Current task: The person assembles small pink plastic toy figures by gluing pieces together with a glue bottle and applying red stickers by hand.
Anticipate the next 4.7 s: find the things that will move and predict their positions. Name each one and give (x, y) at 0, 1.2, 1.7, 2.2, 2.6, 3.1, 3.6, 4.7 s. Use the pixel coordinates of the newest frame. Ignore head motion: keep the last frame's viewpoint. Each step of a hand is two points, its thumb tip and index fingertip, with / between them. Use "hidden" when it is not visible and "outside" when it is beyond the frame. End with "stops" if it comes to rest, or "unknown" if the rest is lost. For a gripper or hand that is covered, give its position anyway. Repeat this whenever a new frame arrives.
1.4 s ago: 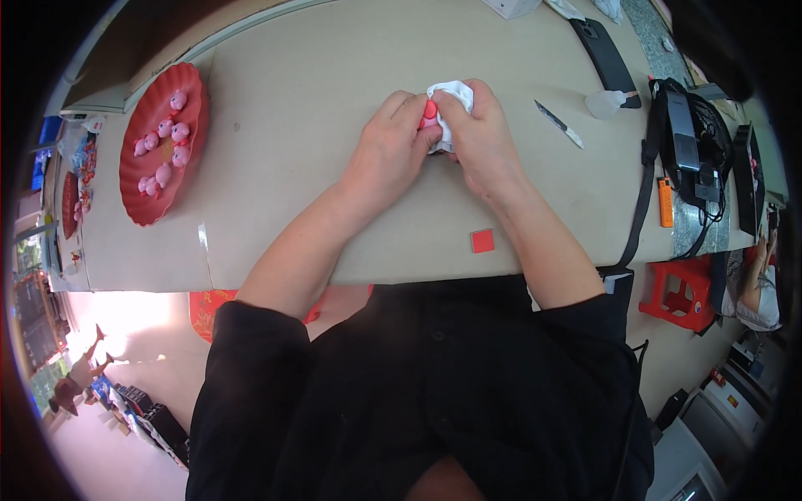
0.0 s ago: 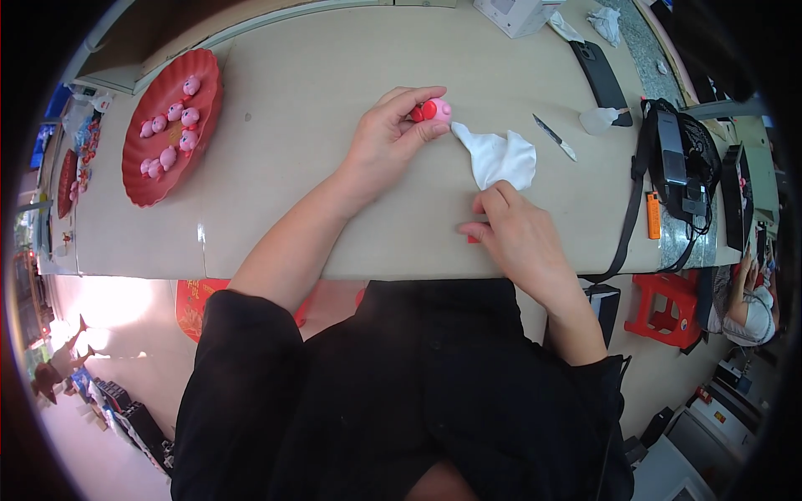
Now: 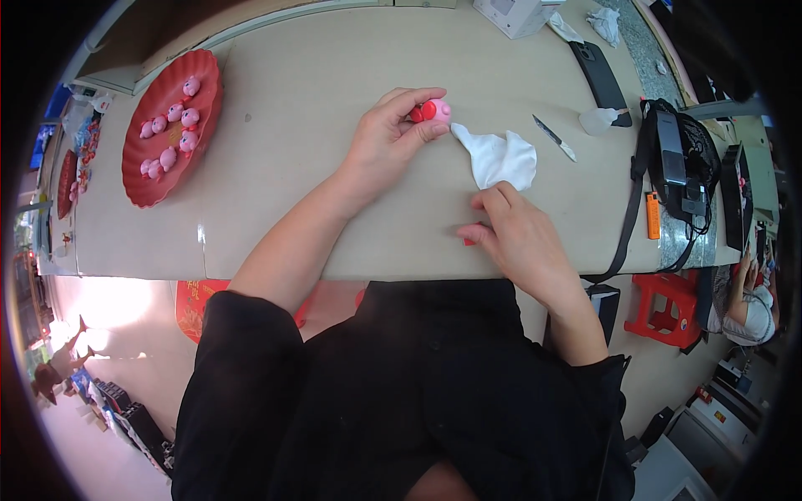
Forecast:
pink toy figure with red feet: (435, 111) (431, 113) (424, 115) (427, 111) (459, 115) (458, 105) (446, 119) (411, 121)
small red square pad: (469, 240) (452, 100) (443, 105) (455, 100) hidden hidden hidden hidden
left hand: (443, 126)/(446, 99) (442, 128)/(445, 95) (420, 101)/(442, 110) (448, 125)/(429, 106) (464, 129)/(447, 123) (462, 112)/(447, 113) (447, 135)/(431, 123) (418, 127)/(408, 116)
right hand: (477, 231)/(493, 220) (458, 98)/(457, 96) (445, 106)/(447, 105) (457, 101)/(458, 116) (472, 96)/(464, 114) (472, 85)/(466, 104) (448, 90)/(445, 105) (431, 107)/(426, 123)

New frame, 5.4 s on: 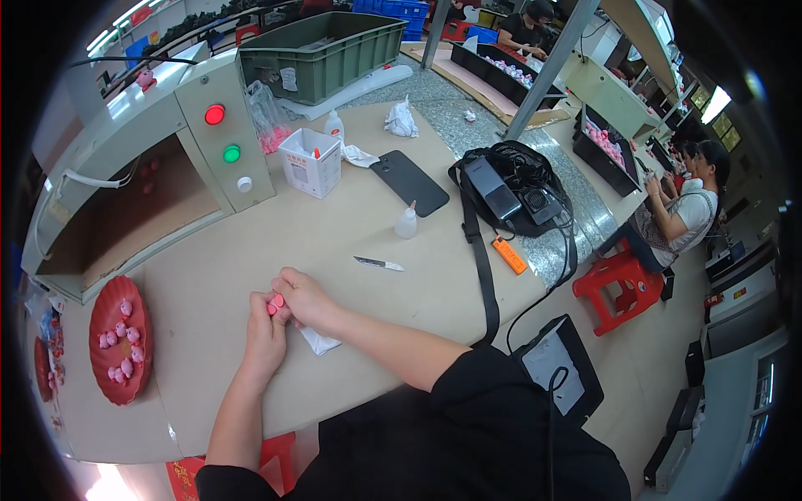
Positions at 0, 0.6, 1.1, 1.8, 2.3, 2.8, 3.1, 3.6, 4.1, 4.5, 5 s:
left hand: (281, 305)/(275, 302) (287, 301)/(278, 297) (283, 297)/(275, 294) (285, 298)/(277, 295) (284, 296)/(274, 293) (287, 299)/(276, 296) (283, 303)/(276, 299) (275, 303)/(276, 282) (275, 299)/(281, 281) (279, 307)/(268, 288) (292, 315)/(267, 297)

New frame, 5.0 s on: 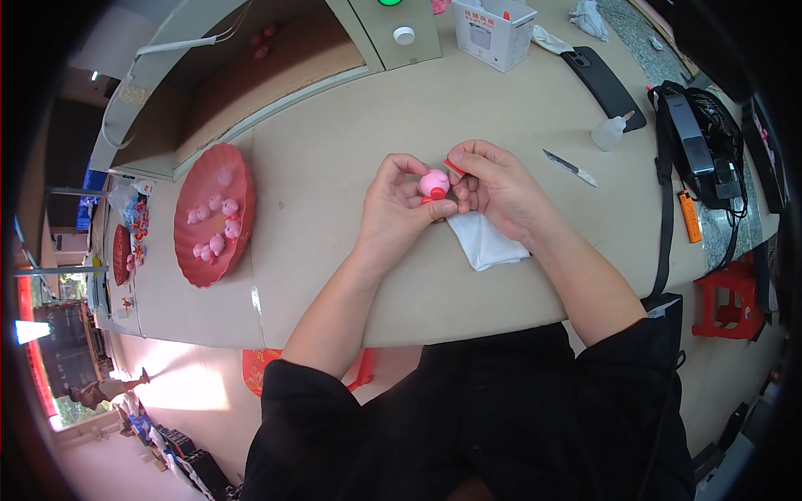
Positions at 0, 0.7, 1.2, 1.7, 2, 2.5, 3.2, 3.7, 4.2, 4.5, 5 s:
pink toy figure with red feet: (435, 184) (434, 182) (436, 182) (437, 183) (437, 183) (432, 174) (440, 182) (444, 181) (444, 180) (416, 163) (426, 177)
small red square pad: (454, 168) (454, 167) (457, 165) (456, 165) (459, 165) (452, 162) (453, 179) (457, 169) (460, 160) (463, 154) (465, 163)
right hand: (456, 156)/(453, 163) (458, 152)/(453, 163) (463, 149)/(455, 159) (464, 150)/(456, 160) (464, 150)/(457, 161) (460, 151)/(459, 158) (452, 161)/(458, 179) (453, 160)/(458, 180) (451, 155)/(456, 175) (465, 141)/(467, 164) (442, 165)/(426, 168)

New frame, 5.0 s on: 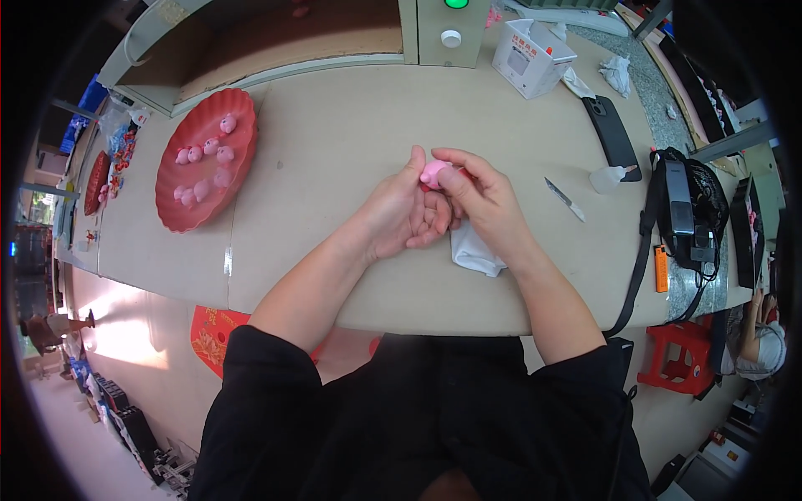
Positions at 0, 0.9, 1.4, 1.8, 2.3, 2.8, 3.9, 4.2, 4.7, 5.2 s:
pink toy figure with red feet: (435, 174) (460, 172) (431, 152) (250, 113) hidden hidden hidden hidden hidden hidden
small red square pad: (474, 171) (475, 189) (487, 181) (495, 175) (479, 195) (480, 203) hidden hidden hidden hidden
left hand: (413, 146)/(453, 202) (447, 171)/(443, 176) (444, 169)/(441, 138) (268, 117)/(244, 105) (313, 42)/(313, 39) (307, 19)/(297, 23) (454, 198)/(453, 145) (449, 203)/(455, 159) (459, 217)/(468, 165) (459, 218)/(463, 171)
right hand: (455, 167)/(436, 166) (482, 153)/(444, 174) (472, 161)/(453, 174) (486, 175)/(489, 159) (476, 197)/(486, 178) (472, 209)/(487, 185) (486, 160)/(469, 162) (486, 164)/(466, 162) (475, 166)/(458, 169) (473, 170)/(455, 181)

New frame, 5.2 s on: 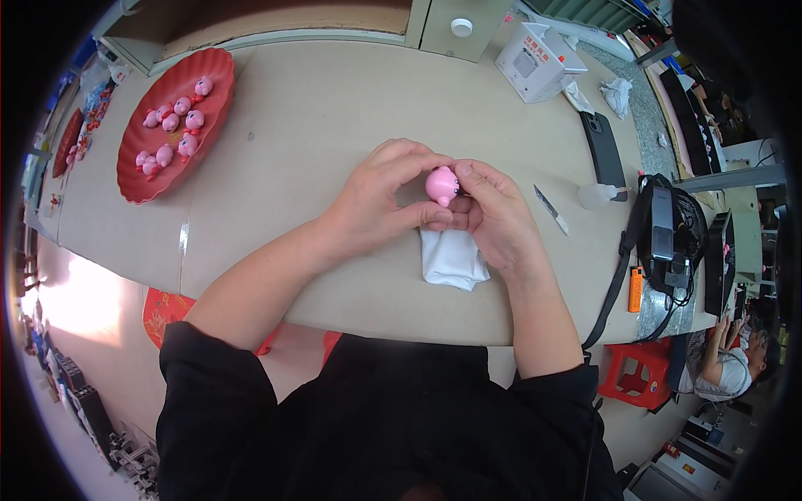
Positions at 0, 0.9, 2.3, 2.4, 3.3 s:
pink toy figure with red feet: (442, 185) (441, 182) (428, 192) stops
left hand: (440, 215)/(453, 165) (429, 171)/(445, 159) (430, 206)/(451, 175) stops
right hand: (463, 165)/(442, 175) (461, 163)/(435, 191) (450, 172)/(428, 202) (450, 172)/(428, 201) (444, 184)/(435, 190)

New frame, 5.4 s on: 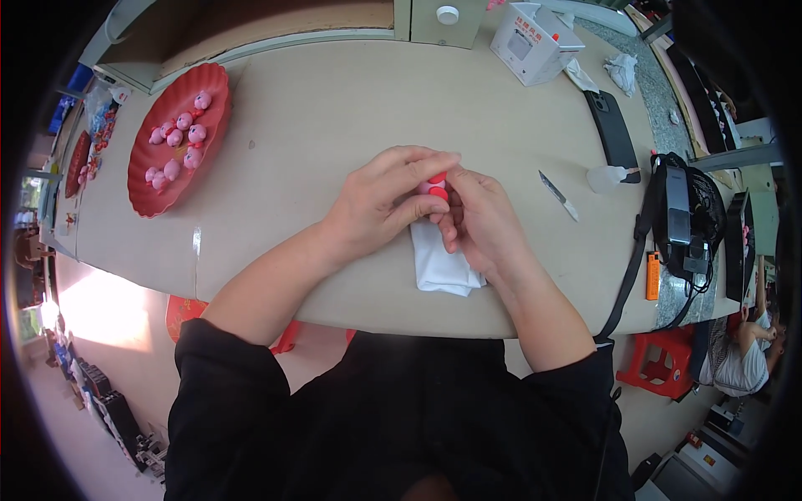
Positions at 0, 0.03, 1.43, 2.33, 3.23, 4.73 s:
pink toy figure with red feet: (435, 187) (435, 187) (423, 166) stops
left hand: (438, 201)/(453, 149) (437, 202)/(455, 154) (439, 198)/(438, 138) (433, 196)/(436, 154) (437, 200)/(439, 143) (424, 194)/(434, 143)
right hand: (452, 155)/(434, 195) (453, 155)/(434, 195) (447, 174)/(443, 158) (442, 177)/(436, 168) (444, 174)/(436, 167) (435, 181)/(435, 156)

